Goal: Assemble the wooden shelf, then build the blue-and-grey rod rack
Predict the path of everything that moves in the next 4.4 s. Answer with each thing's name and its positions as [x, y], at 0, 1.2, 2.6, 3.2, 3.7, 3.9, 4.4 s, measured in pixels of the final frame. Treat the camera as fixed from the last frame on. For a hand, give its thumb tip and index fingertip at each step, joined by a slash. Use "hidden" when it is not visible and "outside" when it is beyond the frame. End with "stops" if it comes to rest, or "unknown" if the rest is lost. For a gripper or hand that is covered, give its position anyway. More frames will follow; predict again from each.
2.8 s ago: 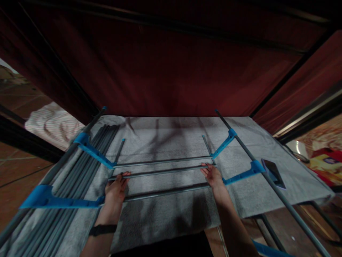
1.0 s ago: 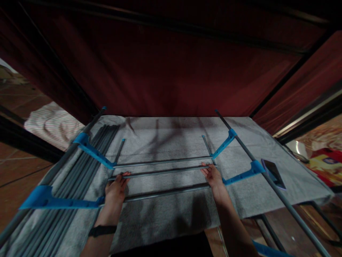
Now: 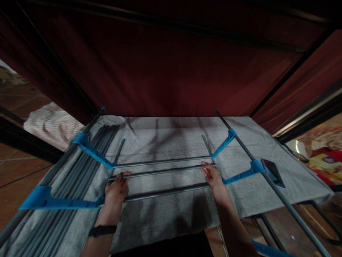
left hand: [122, 176]/[122, 175] [123, 176]/[120, 175] [119, 176]/[120, 176] [112, 177]/[111, 176] [106, 180]/[107, 177] [106, 179]/[106, 178] [109, 181]/[109, 178]

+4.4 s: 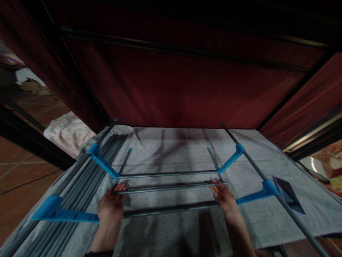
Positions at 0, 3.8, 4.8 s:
grey metal rod: [169, 188] [170, 187] [173, 174]
left hand: [114, 192]/[114, 188] [125, 190]/[123, 188] [122, 196]/[118, 185]

